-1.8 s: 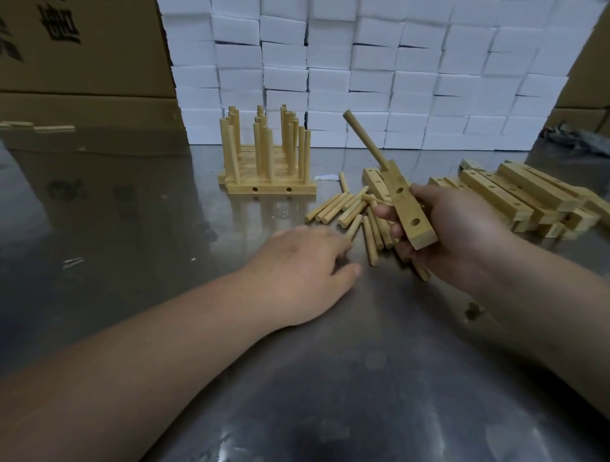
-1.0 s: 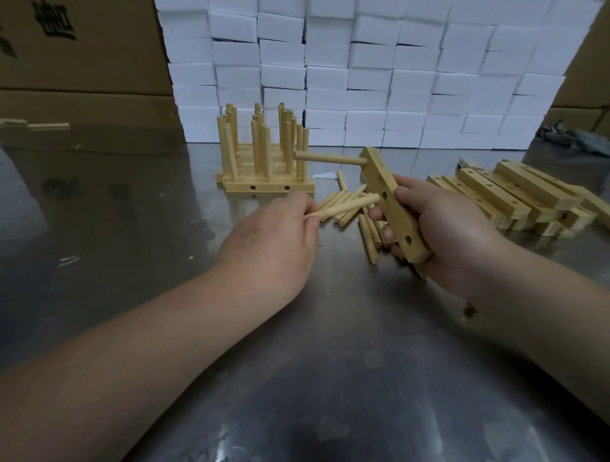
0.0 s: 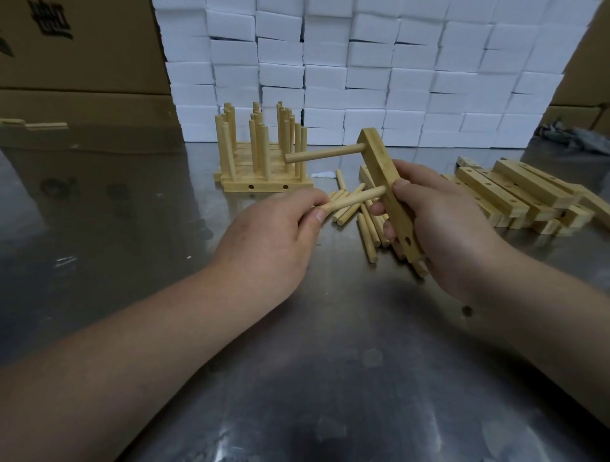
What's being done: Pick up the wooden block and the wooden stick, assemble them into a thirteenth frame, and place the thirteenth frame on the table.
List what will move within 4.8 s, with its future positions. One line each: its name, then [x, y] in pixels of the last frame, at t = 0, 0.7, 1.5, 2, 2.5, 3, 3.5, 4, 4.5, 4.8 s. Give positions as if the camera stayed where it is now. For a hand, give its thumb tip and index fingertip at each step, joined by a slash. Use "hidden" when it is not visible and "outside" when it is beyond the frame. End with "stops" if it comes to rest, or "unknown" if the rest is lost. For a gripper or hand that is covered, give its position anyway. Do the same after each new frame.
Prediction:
wooden block with holes: [390, 194] [382, 190] [377, 194] [431, 179] [415, 191] [424, 187] [412, 187] [401, 188] [406, 187] [401, 188]
wooden stick: [325, 152] [313, 149] [306, 162] [385, 123] [368, 136] [383, 130] [361, 132] [343, 138] [350, 136] [343, 136]
wooden stick: [348, 201] [342, 198] [338, 209] [381, 162] [366, 170] [378, 163] [361, 172] [348, 182] [353, 179] [347, 182]
wooden stick: [367, 238] [367, 238] [367, 238] [367, 238] [347, 250] [348, 211] [372, 232] [370, 235] stops
left hand: [324, 205]/[338, 209] [330, 196]/[344, 195] [320, 196]/[328, 232] [343, 208]/[341, 184] [363, 248]/[340, 242] [333, 226]/[331, 232] [350, 230]/[364, 230] [356, 225]/[370, 230] [364, 234]/[366, 244] [366, 234]/[382, 223]
right hand: [392, 178]/[372, 156] [383, 176]/[351, 147] [376, 182]/[350, 154] [431, 166]/[408, 164] [419, 177]/[404, 176] [429, 175]/[407, 186] [415, 173]/[391, 180] [404, 176]/[378, 184] [409, 175]/[384, 183] [402, 175]/[378, 186]

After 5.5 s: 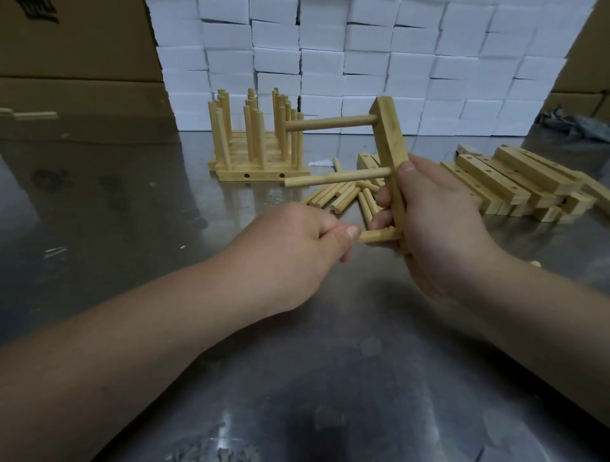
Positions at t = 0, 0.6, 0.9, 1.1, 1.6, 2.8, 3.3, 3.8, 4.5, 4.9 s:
wooden block with holes: [394, 173] [409, 175] [415, 183] [401, 190] [381, 180] [402, 171] [412, 164] [406, 164] [400, 166] [392, 170]
wooden stick: [331, 123] [360, 110] [370, 118] [368, 128] [392, 103] [371, 94] [355, 96] [347, 104] [336, 103] [326, 116]
wooden stick: [337, 176] [359, 153] [367, 148] [359, 142] [347, 133] [352, 135] [353, 146] [347, 158] [341, 162] [333, 175]
wooden stick: [362, 236] [371, 207] [366, 186] [349, 161] [299, 163] [294, 168] [365, 218] [371, 222] [366, 227] [364, 238]
left hand: [359, 219]/[345, 262] [337, 168]/[338, 182] [379, 211]/[360, 209] [368, 212]/[360, 218] [319, 166]/[333, 185] [300, 168]/[322, 177] [357, 214]/[377, 201] [365, 224]/[380, 213] [370, 224]/[387, 218] [368, 236]/[364, 268]
right hand: [401, 157]/[375, 161] [411, 161]/[378, 183] [412, 169]/[389, 178] [397, 170]/[379, 169] [367, 173]/[355, 171] [397, 155]/[377, 156] [411, 148]/[390, 154] [408, 151]/[380, 152] [401, 149]/[379, 162] [393, 155]/[365, 155]

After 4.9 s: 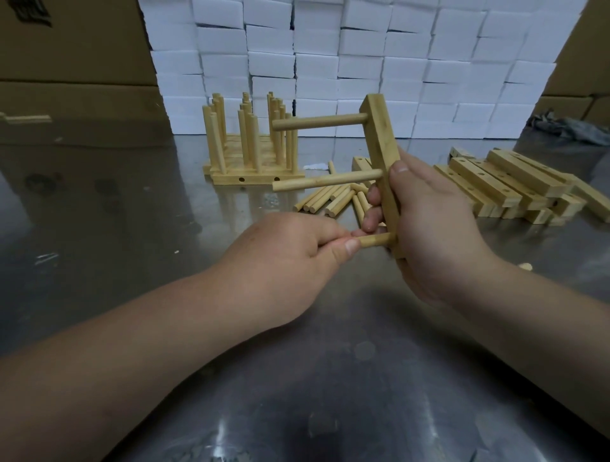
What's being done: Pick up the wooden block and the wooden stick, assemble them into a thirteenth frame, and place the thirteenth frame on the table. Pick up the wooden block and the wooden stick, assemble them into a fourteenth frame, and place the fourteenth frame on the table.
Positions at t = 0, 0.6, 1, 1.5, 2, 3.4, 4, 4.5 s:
wooden block with holes: [385, 174] [379, 166] [384, 170] [322, 156] [252, 189] [250, 179] stops
wooden stick: [319, 121] [334, 94] [398, 87] [368, 93] [293, 149] [295, 144] stops
wooden stick: [327, 179] [321, 153] [346, 118] [308, 103] [254, 151] [256, 143] stops
wooden stick: [356, 243] [320, 220] [293, 152] [246, 117] [208, 151] [217, 143] stops
wooden stick: hidden hidden hidden hidden [311, 197] [311, 197] [316, 199] [319, 180]
left hand: [361, 240]/[358, 272] [325, 177]/[325, 187] [289, 152]/[298, 172] [275, 171]/[277, 173] [220, 189]/[212, 178] [263, 181]/[254, 184] [317, 202]/[302, 213] [305, 187]/[316, 199]
right hand: [386, 160]/[358, 159] [376, 157]/[354, 164] [364, 170]/[362, 167] [355, 184]/[351, 181] [353, 188]/[345, 189] [445, 152]/[429, 137] [457, 203]/[466, 198] [447, 189]/[443, 177]

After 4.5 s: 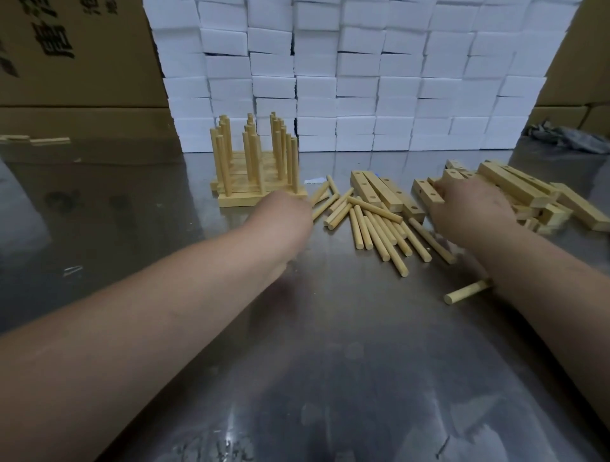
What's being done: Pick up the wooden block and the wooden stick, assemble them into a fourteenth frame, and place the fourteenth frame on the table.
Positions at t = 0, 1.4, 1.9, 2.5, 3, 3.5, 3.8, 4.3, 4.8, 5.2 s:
wooden block with holes: [452, 193] [372, 183] [361, 180] [348, 204] [361, 224] [368, 230] [371, 232] [371, 233] [370, 234] [404, 191]
wooden stick: [314, 198] [304, 190] [300, 177] [288, 179] [292, 193] [304, 205] [305, 209] [306, 204] [305, 205] [364, 132]
left hand: [302, 203]/[313, 214] [276, 207]/[293, 213] [278, 189]/[301, 203] [270, 187]/[282, 201] [280, 192]/[294, 188] [293, 204]/[307, 194] [301, 206]/[307, 198] [298, 198]/[304, 195] [297, 197]/[306, 223] [320, 222]/[319, 185]
right hand: [438, 202]/[435, 190] [393, 188]/[369, 189] [347, 227]/[354, 220] [346, 200]/[334, 222] [352, 217]/[327, 200] [350, 219]/[329, 196] [348, 204]/[332, 194] [345, 207]/[333, 190] [343, 211]/[328, 192] [406, 164]/[390, 161]

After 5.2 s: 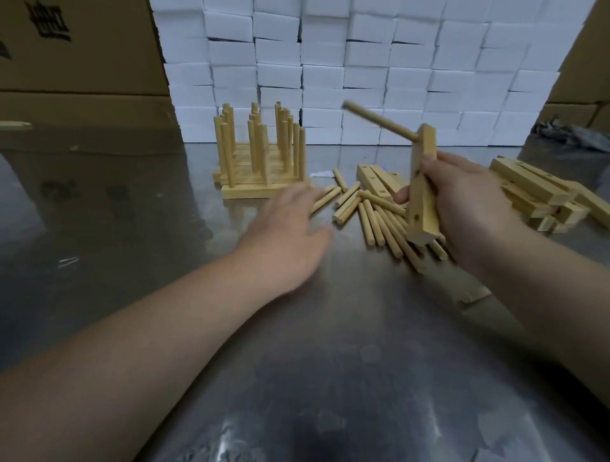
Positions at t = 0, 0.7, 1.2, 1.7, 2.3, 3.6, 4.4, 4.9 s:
wooden block with holes: [422, 184] [400, 207] [404, 203] [401, 203] [396, 206] [424, 188] [431, 184] [420, 185]
wooden stick: [381, 120] [365, 134] [358, 139] [334, 151] [321, 158] [378, 124] [388, 122] [364, 125]
wooden stick: [349, 211] [344, 215] [332, 232] [355, 199] [350, 210] [378, 167] [385, 163] [367, 171]
wooden stick: hidden hidden [367, 226] [367, 226] [367, 226] [367, 226] [342, 229] [386, 236]
left hand: [331, 215]/[330, 177] [379, 266]/[378, 219] [323, 234]/[336, 217] [337, 198]/[349, 188] [357, 207]/[370, 213] [389, 267]/[390, 227] [329, 228]/[331, 229] [371, 233]/[386, 229]
right hand: [423, 155]/[406, 153] [399, 171]/[381, 180] [399, 171]/[387, 176] [392, 176]/[372, 163] [388, 179]/[359, 158] [430, 158]/[417, 153] [440, 158]/[427, 146] [422, 154]/[400, 154]

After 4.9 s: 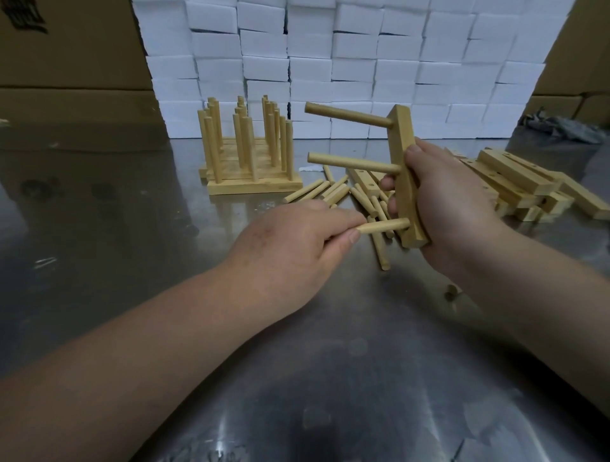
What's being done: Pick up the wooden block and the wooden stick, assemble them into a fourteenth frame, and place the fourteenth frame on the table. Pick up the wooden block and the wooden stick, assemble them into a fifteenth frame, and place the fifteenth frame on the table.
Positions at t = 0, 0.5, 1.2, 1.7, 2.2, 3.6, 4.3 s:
wooden block with holes: [407, 176] [395, 175] [388, 179] [434, 166] [386, 159] [259, 189] [247, 191]
wooden stick: [349, 115] [329, 120] [318, 126] [402, 90] [402, 80] [294, 152] [293, 151]
wooden stick: [354, 163] [340, 175] [334, 186] [389, 137] [354, 112] [253, 154] [252, 155]
wooden stick: [372, 228] [368, 234] [364, 246] [371, 188] [302, 140] [211, 150] [210, 153]
wooden stick: [333, 227] [333, 227] [333, 227] [333, 227] [333, 227] [333, 227] [323, 215]
left hand: [357, 225]/[372, 221] [367, 232]/[369, 236] [360, 231]/[364, 265] [300, 162]/[303, 199] [334, 189]/[338, 204] [239, 185]/[222, 194] [318, 215]/[312, 227]
right hand: [408, 145]/[386, 145] [391, 141]/[381, 124] [387, 147]/[372, 123] [444, 146]/[413, 158] [383, 152]/[373, 162] [357, 183]/[347, 183] [464, 185]/[474, 192]

